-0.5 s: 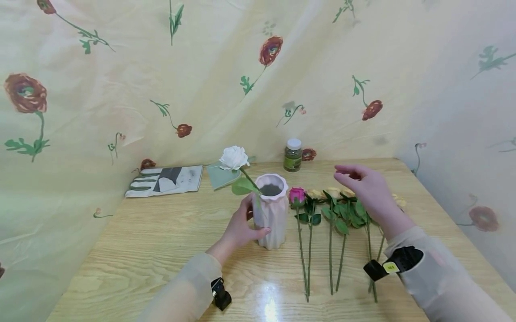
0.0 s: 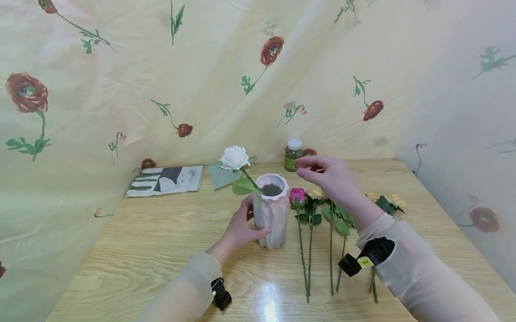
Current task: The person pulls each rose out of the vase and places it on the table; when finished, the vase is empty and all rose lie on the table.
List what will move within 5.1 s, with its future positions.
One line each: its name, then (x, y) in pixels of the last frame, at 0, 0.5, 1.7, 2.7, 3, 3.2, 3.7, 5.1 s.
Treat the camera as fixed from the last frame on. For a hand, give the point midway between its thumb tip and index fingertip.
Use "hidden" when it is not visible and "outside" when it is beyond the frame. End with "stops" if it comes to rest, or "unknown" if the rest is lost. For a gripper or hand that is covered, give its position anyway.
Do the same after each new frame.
white rose: (246, 174) (246, 174) (250, 170) (262, 156) (264, 153) (267, 149) (280, 138) (353, 134)
right hand: (305, 168) (275, 175) (262, 176) (270, 162) (271, 158) (274, 153) (288, 140) (362, 133)

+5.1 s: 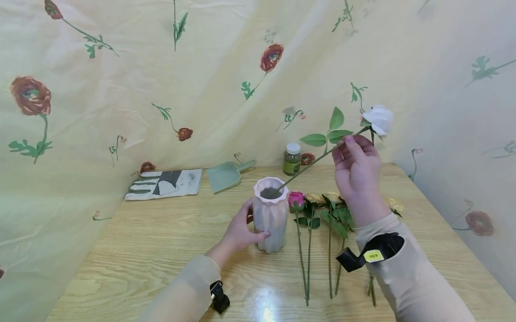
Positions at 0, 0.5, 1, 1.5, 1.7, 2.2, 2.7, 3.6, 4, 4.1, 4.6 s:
white rose: (351, 138) (370, 142) (394, 151) (393, 165) (395, 172) (401, 187) (404, 196) (411, 217) (409, 223) (408, 224) hidden
right hand: (360, 137) (382, 140) (405, 148) (407, 160) (408, 166) (411, 176) (414, 188) (418, 207) (415, 214) (414, 215) unknown

